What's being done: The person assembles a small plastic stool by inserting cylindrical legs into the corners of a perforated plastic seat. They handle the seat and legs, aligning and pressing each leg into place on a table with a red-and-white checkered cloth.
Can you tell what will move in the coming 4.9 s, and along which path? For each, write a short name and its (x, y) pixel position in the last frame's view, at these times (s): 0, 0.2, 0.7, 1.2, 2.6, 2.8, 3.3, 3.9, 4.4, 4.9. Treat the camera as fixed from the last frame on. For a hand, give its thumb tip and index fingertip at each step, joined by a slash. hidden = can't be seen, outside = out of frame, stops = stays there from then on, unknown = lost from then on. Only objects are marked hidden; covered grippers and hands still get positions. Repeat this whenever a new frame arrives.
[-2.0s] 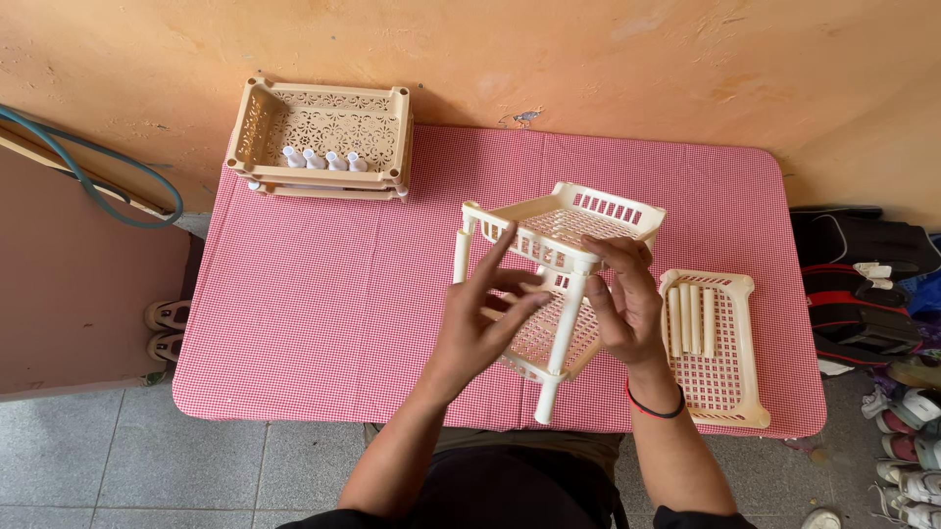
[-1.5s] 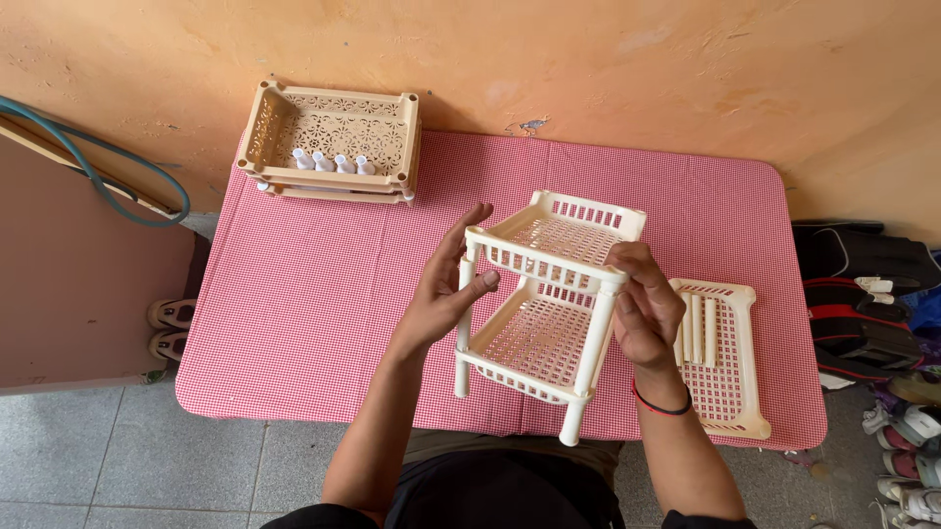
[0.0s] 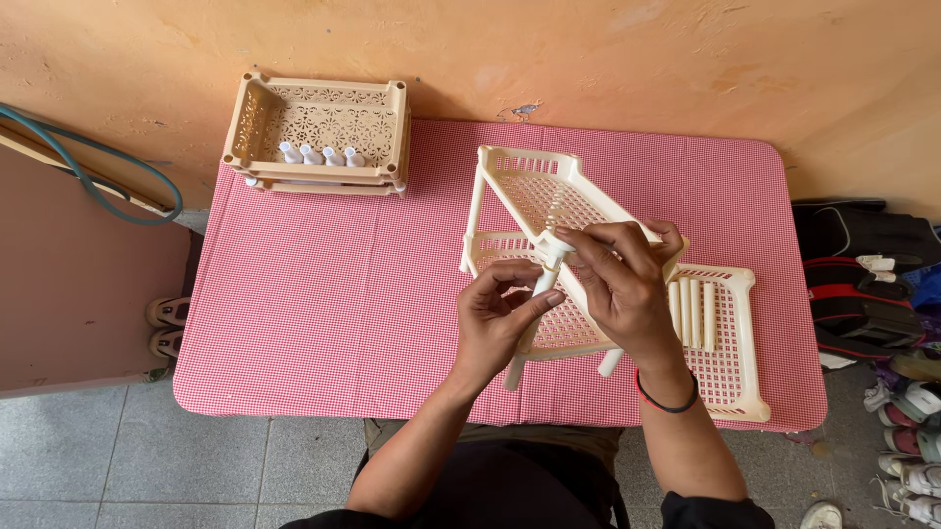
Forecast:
white two-tier perforated plastic rack: (559, 257) (556, 257) (562, 260) (561, 258) (567, 270) (561, 284) (557, 305) (538, 267) (551, 268) (551, 270)
left hand: (550, 298)/(540, 279) (552, 296)/(541, 275) (559, 295)/(562, 225) (559, 289)/(564, 229) (503, 260)/(484, 204) (484, 250)/(471, 200) (478, 268)/(469, 233) (490, 268)/(465, 234) (527, 278)/(500, 244) (536, 277)/(509, 239)
right hand: (568, 256)/(558, 232) (564, 263)/(554, 239) (555, 289)/(570, 238) (560, 284)/(571, 237) (602, 301)/(613, 264) (625, 311)/(631, 273) (666, 303)/(664, 272) (602, 267)/(612, 233) (537, 287)/(524, 242) (502, 323)/(511, 251)

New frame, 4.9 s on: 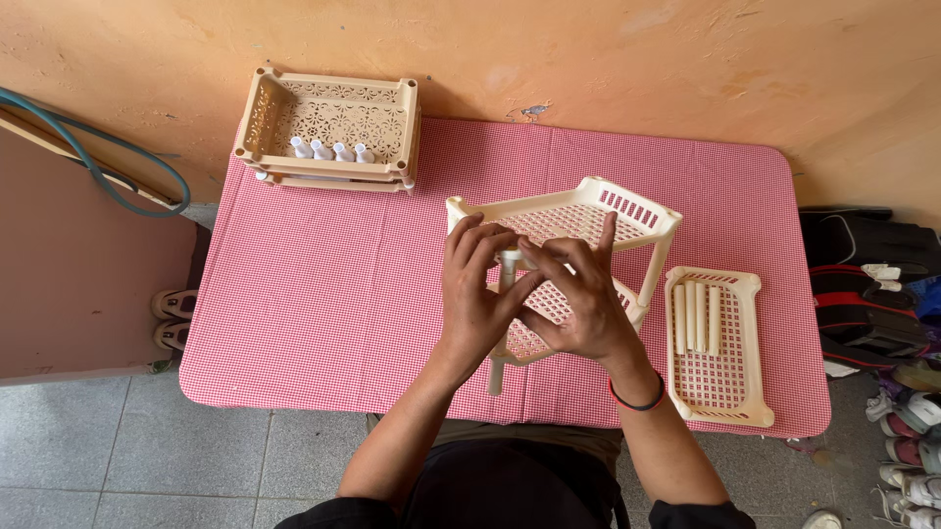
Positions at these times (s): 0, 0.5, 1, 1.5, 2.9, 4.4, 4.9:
white two-tier perforated plastic rack: (559, 267) (569, 271) (568, 270) (567, 279) (555, 291) (566, 291) (554, 295)
left hand: (543, 274)/(517, 235) (553, 302)/(554, 254) (553, 304)/(559, 262) (511, 261)/(487, 210) (533, 297)/(536, 237) (513, 290)/(494, 217) (464, 253)/(464, 221)
right hand: (508, 318)/(520, 247) (547, 305)/(563, 251) (549, 306)/(560, 261) (578, 304)/(590, 258) (538, 317)/(556, 241) (559, 308)/(579, 241) (605, 341)/(619, 273)

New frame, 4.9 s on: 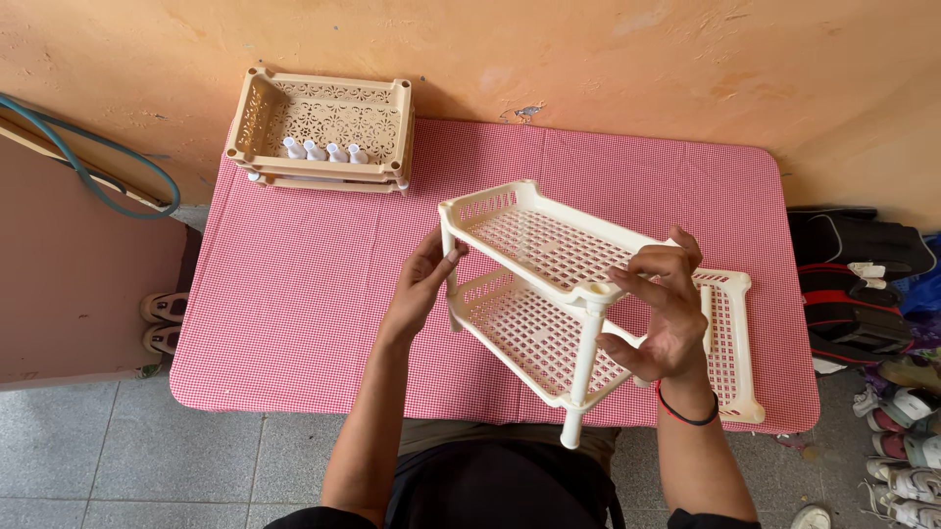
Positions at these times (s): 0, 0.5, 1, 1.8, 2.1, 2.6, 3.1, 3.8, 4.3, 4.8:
white two-tier perforated plastic rack: (547, 297) (540, 275) (532, 262) (546, 258) (531, 240) (532, 233) (563, 231) (571, 245) (574, 256) (528, 239)
left hand: (457, 255)/(457, 223) (445, 279)/(445, 241) (452, 306)/(444, 277) (477, 319)/(474, 294) (509, 311)/(506, 270) (559, 324)/(545, 268) (483, 285)/(479, 254) (477, 292)/(468, 256) (496, 290)/(463, 252) (489, 294)/(429, 267)
right hand: (597, 342)/(611, 275) (662, 288)/(679, 238) (634, 292)/(662, 243) (625, 299)/(681, 267) (547, 323)/(582, 275) (524, 321)/(554, 274) (612, 282)/(623, 247) (658, 299)/(664, 263) (682, 301)/(679, 264) (614, 308)/(622, 270)

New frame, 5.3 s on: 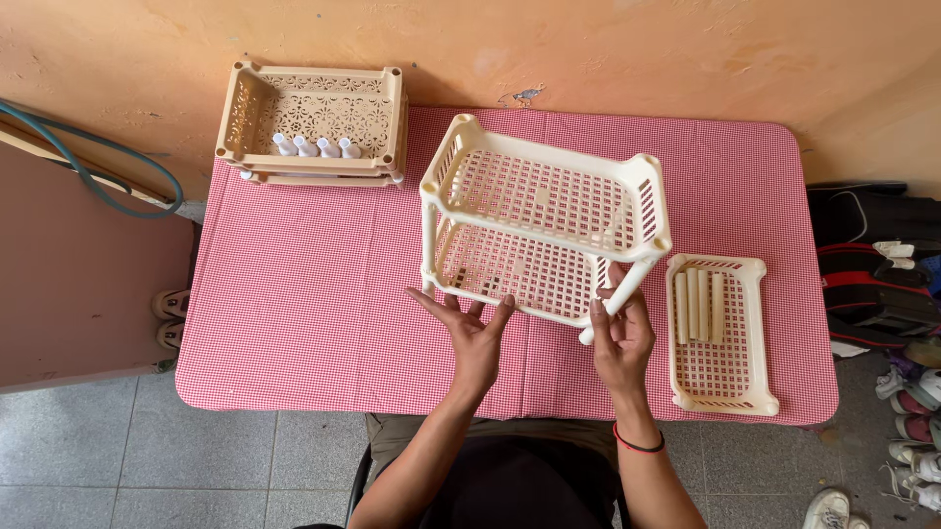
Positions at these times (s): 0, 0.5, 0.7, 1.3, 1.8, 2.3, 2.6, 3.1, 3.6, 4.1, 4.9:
white two-tier perforated plastic rack: (537, 228) (531, 253) (533, 268) (541, 263) (544, 258) (549, 260) (552, 263) (533, 256) (539, 260) (539, 260) (548, 262)
left hand: (507, 300)/(408, 288) (462, 308)/(446, 289) (466, 318)/(467, 307) (466, 328)/(458, 303) (493, 354)/(419, 314) (533, 355)/(431, 302) (507, 309)/(427, 259) (504, 231)/(433, 176) (489, 283)/(447, 218) (555, 463)/(466, 356) (521, 394)/(439, 314)
right hand: (598, 308)/(602, 288) (586, 324)/(593, 309) (587, 327)/(597, 308) (590, 329)/(594, 318) (686, 281)/(663, 229) (686, 234)/(644, 199) (704, 279)/(666, 238) (637, 344)/(624, 304) (648, 338)/(629, 289) (631, 192)/(608, 149) (675, 235)/(644, 190)

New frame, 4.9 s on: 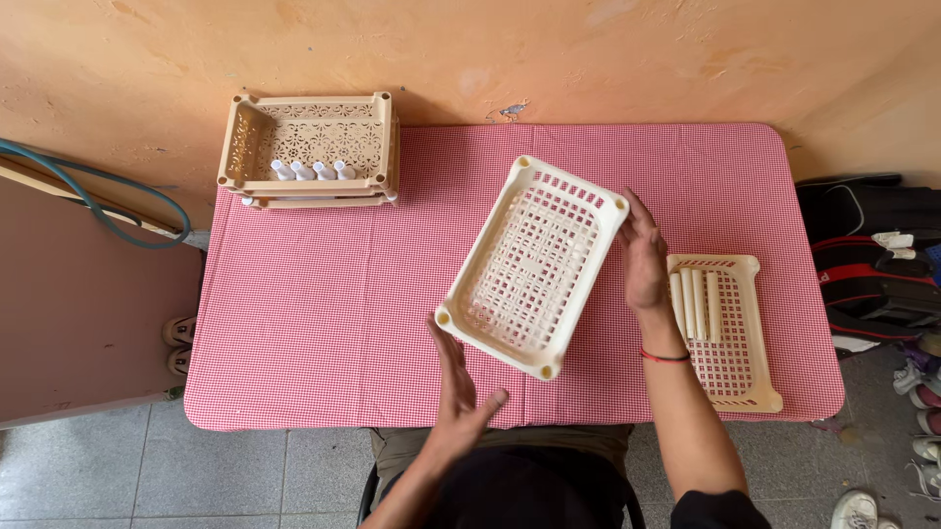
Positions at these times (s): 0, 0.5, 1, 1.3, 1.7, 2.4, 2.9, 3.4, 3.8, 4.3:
white two-tier perforated plastic rack: (531, 266) (533, 246) (526, 239) (527, 242) (521, 233) (518, 218) (517, 190) (516, 182) stops
left hand: (508, 394)/(428, 320) (423, 266)/(417, 216) (415, 272)/(420, 229) (471, 332)/(433, 293) (470, 316)/(426, 278) (468, 306)/(425, 268) (471, 278)/(425, 240) (483, 282)/(427, 245) (563, 310)/(540, 265) (657, 298)/(667, 265)
right hand: (650, 233)/(620, 193) (662, 306)/(649, 255) (609, 308)/(622, 276) (581, 315)/(592, 290) (568, 313)/(587, 280) (561, 297)/(584, 263) (556, 272)/(582, 236) (556, 276)/(591, 239) (612, 304)/(656, 278) (647, 335)/(696, 334)

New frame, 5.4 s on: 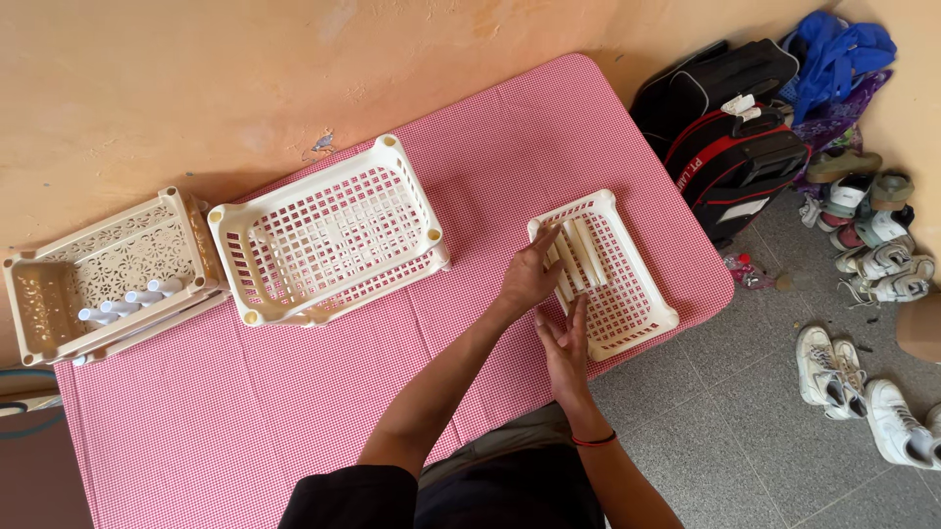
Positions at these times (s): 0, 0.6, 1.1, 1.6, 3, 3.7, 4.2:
white cylindrical plastic leg: (560, 282) (490, 295) (379, 365) (370, 379) (368, 401) (379, 401) (392, 397)
left hand: (558, 262)/(556, 221) (464, 326)/(443, 287) (371, 407)/(339, 380) (360, 409)/(330, 391) (389, 404)/(380, 384) (372, 417)/(364, 403) (391, 407)/(387, 390)
right hand: (542, 319)/(586, 291) (509, 345)/(553, 290) (419, 402)/(441, 330) (414, 411)/(430, 340) (399, 402)/(402, 362) (420, 395)/(414, 355) (415, 400)/(415, 349)

